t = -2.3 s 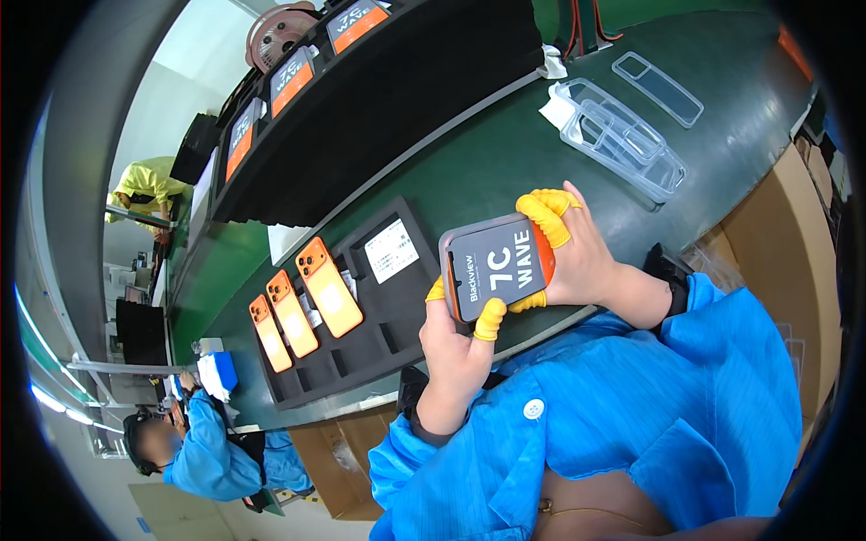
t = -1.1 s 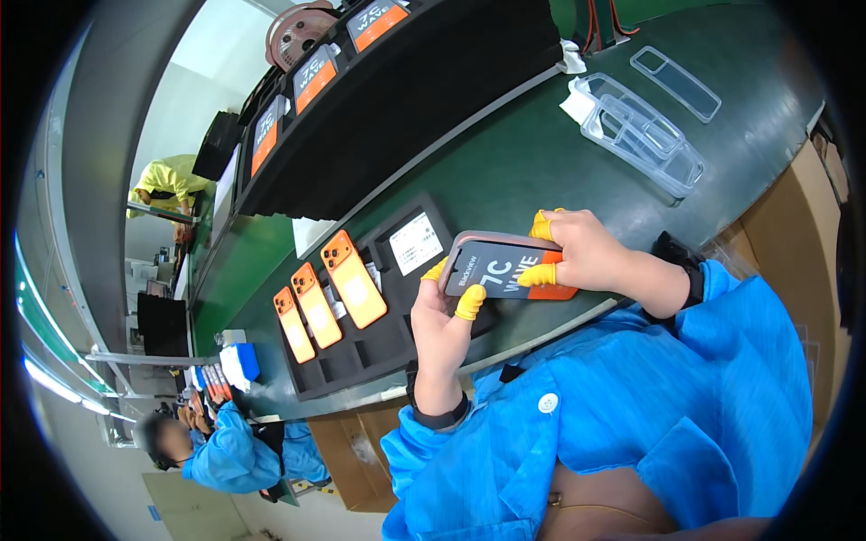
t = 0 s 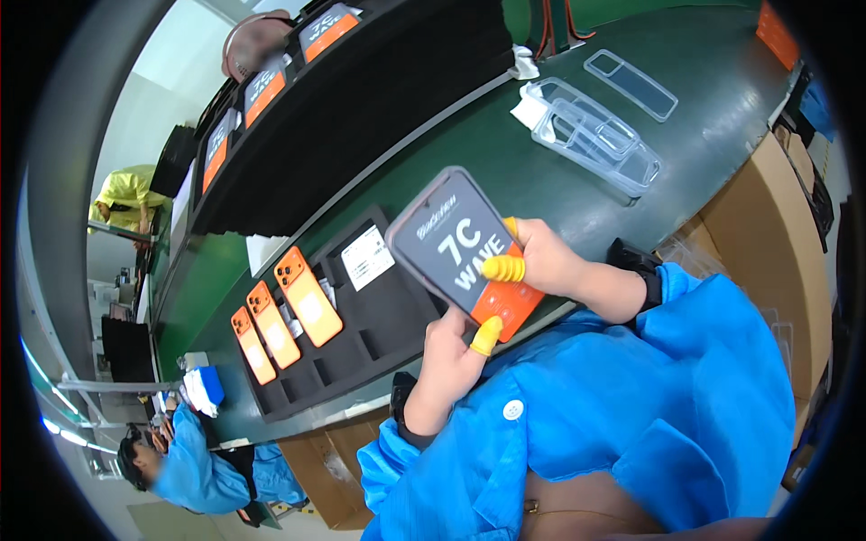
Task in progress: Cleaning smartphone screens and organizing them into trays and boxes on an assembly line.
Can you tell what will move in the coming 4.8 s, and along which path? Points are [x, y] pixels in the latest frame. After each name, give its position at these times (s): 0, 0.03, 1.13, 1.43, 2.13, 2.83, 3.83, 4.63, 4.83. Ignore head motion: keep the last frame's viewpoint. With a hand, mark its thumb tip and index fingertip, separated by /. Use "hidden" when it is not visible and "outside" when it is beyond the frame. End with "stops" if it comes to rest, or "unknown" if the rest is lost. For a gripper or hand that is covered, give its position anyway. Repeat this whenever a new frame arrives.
orange smartphone with 7C WAVE screen film: [468, 254] [468, 254] [463, 261] [472, 269] [339, 288] [372, 294] stops
clear phone case: [468, 254] [468, 254] [463, 258] [469, 265] [339, 288] [372, 294] stops
clear phone case: [595, 145] [595, 145] [595, 145] [595, 145] [587, 129] [563, 249] [463, 270] [463, 270] [491, 265]
white wiping cloth: [529, 110] [529, 110] [529, 110] [529, 110] [529, 110] [529, 110] [524, 119] [521, 89] [521, 89]
left hand: [495, 324]/[488, 305] [495, 323]/[488, 303] [485, 311]/[475, 303] [490, 316]/[478, 313] [354, 335]/[367, 332] [319, 331]/[299, 330] [363, 331]/[349, 331] [317, 338]/[299, 338] [309, 327]/[298, 329]
right hand: [478, 273]/[472, 249] [478, 273]/[470, 250] [476, 278]/[479, 250] [478, 288]/[478, 259] [596, 144]/[611, 106] [607, 225]/[595, 213] [532, 100]/[532, 86] [515, 251]/[491, 230] [516, 296]/[507, 285]

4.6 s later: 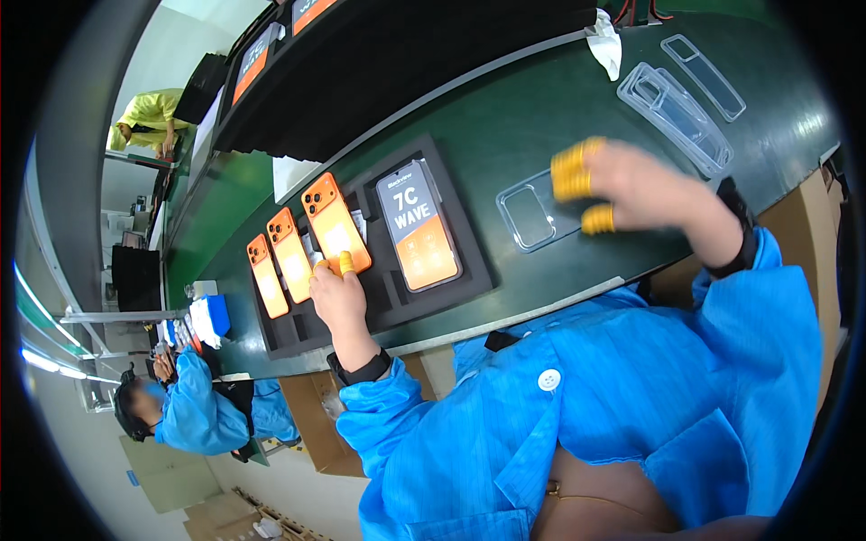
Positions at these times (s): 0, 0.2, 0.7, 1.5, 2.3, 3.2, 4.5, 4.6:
orange smartphone with 7C WAVE screen film: [336, 226] [341, 223] [330, 259] [531, 239] [553, 205] [546, 228] [534, 226] [537, 223]
clear phone case: [547, 207] [574, 209] [574, 232] [617, 201] hidden [541, 222] [529, 220] [534, 219]
left hand: [343, 264]/[323, 263] [336, 251]/[323, 252] [316, 261]/[317, 245] [527, 295]/[533, 286] [549, 271]/[525, 241] [535, 281]/[474, 201] [518, 275]/[491, 241] [531, 289]/[501, 240]
right hand: [588, 202]/[568, 173] [577, 251]/[569, 238] [577, 267]/[563, 241] [567, 216]/[532, 219] [577, 198]/[562, 189] [578, 262]/[557, 168] [536, 263]/[552, 199] [537, 266]/[554, 200]

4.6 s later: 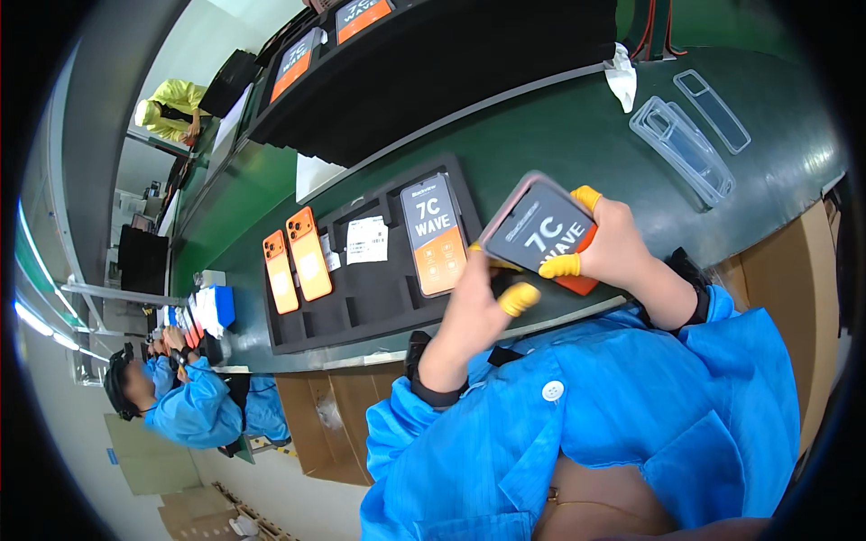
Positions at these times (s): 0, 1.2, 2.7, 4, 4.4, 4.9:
orange smartphone with 7C WAVE screen film: [544, 234] [573, 197] [367, 263] stops
orange smartphone with 7C WAVE screen film: [309, 254] [309, 254] [309, 254] [299, 267] [483, 229] [529, 238]
clear phone case: [541, 230] [571, 197] [367, 263] stops
clear phone case: [682, 150] [682, 150] [655, 135] [571, 257] [617, 219] [617, 219]
left hand: [538, 289]/[512, 245] [564, 279]/[546, 275] [304, 303]/[288, 304] [279, 270]/[283, 261] [459, 262]/[455, 227] [515, 280]/[508, 236]
right hand: [544, 269]/[560, 211] [562, 205]/[562, 182] [675, 163]/[685, 123] [581, 253]/[584, 230] [530, 264]/[506, 228] [564, 256]/[534, 248]

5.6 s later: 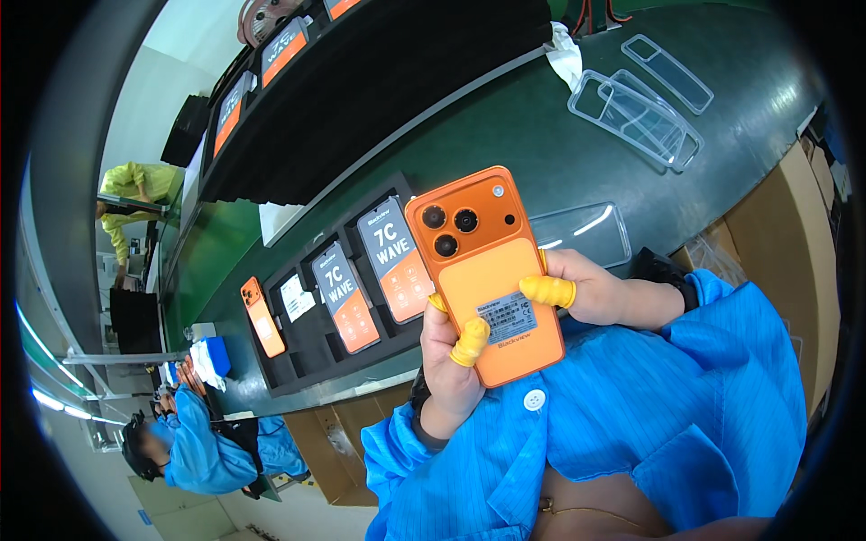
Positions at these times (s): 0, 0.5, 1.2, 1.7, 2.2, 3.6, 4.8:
orange smartphone with 7C WAVE screen film: [484, 275] [558, 271] [508, 256] [497, 260] [500, 258] [286, 333] [305, 330]
clear phone case: [576, 239] [576, 239] [503, 246] [495, 257] [498, 256] [285, 334] [305, 330]
clear phone case: [632, 119] [632, 119] [632, 119] [632, 119] [632, 119] [614, 74] [576, 224]
left hand: [475, 327]/[461, 275] [508, 297]/[474, 227] [528, 320]/[469, 257] [476, 285]/[456, 276] [541, 325]/[528, 304] [282, 358]/[293, 352] [252, 353]/[254, 331]
right hand: [523, 287]/[493, 285] [592, 283]/[571, 253] [533, 292]/[535, 187] [521, 278]/[527, 229] [519, 317]/[503, 270] [636, 124]/[636, 99] [549, 244]/[539, 204]

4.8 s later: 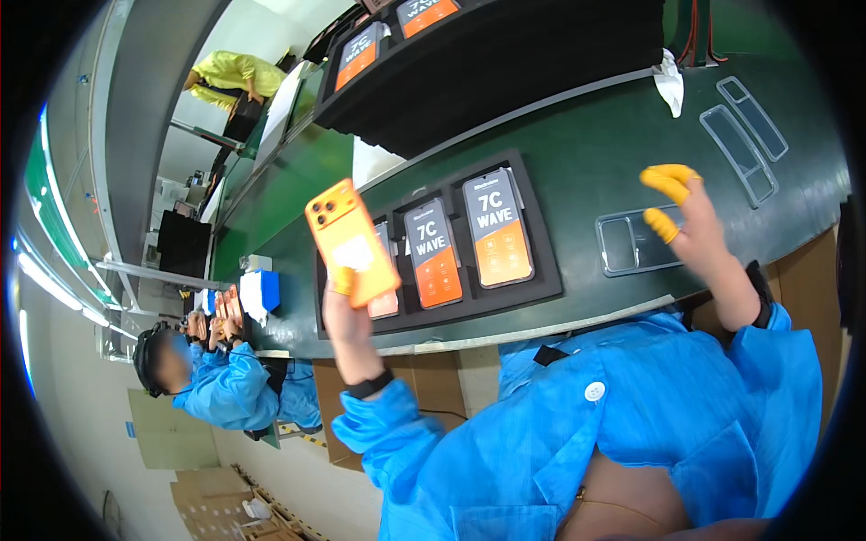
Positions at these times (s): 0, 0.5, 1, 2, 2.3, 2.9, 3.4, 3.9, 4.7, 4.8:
orange smartphone with 7C WAVE screen film: [352, 245] [589, 212] [601, 210] [607, 229] [596, 234] [583, 244] [575, 277] [588, 290] [588, 270] [590, 275]
clear phone case: [641, 241] [641, 241] [641, 241] [586, 228] [580, 229] [581, 236] [594, 255] [611, 270] stops
left hand: [342, 269]/[347, 250] [610, 259]/[600, 235] [629, 265]/[617, 242] [625, 282]/[583, 220] [598, 264]/[574, 247] [558, 269]/[547, 258] [539, 320]/[520, 300] [559, 360]/[547, 310] [523, 324]/[513, 311] [518, 319]/[505, 311]
right hand: [651, 216]/[650, 179] [621, 221]/[604, 205] [638, 208]/[621, 199] [633, 256]/[635, 173] [619, 269]/[631, 181] [600, 260]/[613, 224] [576, 313]/[594, 288] [539, 348]/[541, 308] [515, 335]/[523, 287] [510, 334]/[517, 285]

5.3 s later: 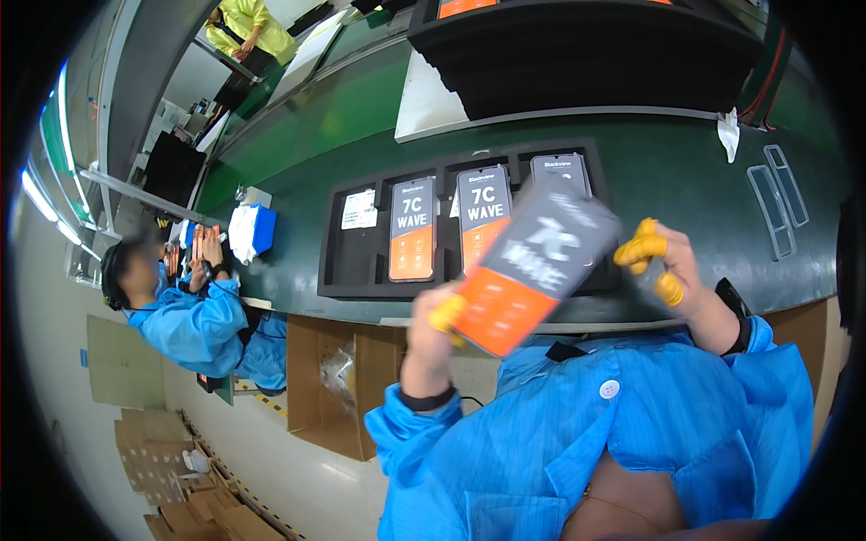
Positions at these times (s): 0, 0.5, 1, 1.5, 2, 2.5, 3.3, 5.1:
orange smartphone with 7C WAVE screen film: [534, 268] [348, 231] [371, 213] [371, 213] [371, 213] [371, 213] [371, 213] hidden
clear phone case: [534, 268] [348, 231] [371, 213] [371, 213] [371, 213] [371, 213] [371, 213] hidden
clear phone case: [771, 211] [771, 211] [771, 211] [771, 211] [780, 191] [797, 181] [792, 202] [810, 217]
clear phone case: [786, 185] [786, 185] [786, 185] [786, 185] [795, 187] [800, 195] stops
white wiping cloth: [728, 134] [728, 134] [728, 134] [728, 134] [728, 134] [728, 134] [745, 98] [817, 165]
left hand: [449, 297]/[472, 293] [324, 256]/[324, 262] [685, 271]/[711, 222] [805, 229]/[798, 242] [800, 246]/[807, 225] [826, 166]/[823, 172] [762, 116]/[760, 109] [787, 292]/[788, 279]
right hand: [663, 288]/[628, 254] [676, 271]/[678, 254] [696, 271]/[690, 241] [800, 243]/[804, 215] [812, 230]/[811, 223] [817, 236]/[818, 230] [812, 253]/[816, 238] [757, 350]/[768, 339]

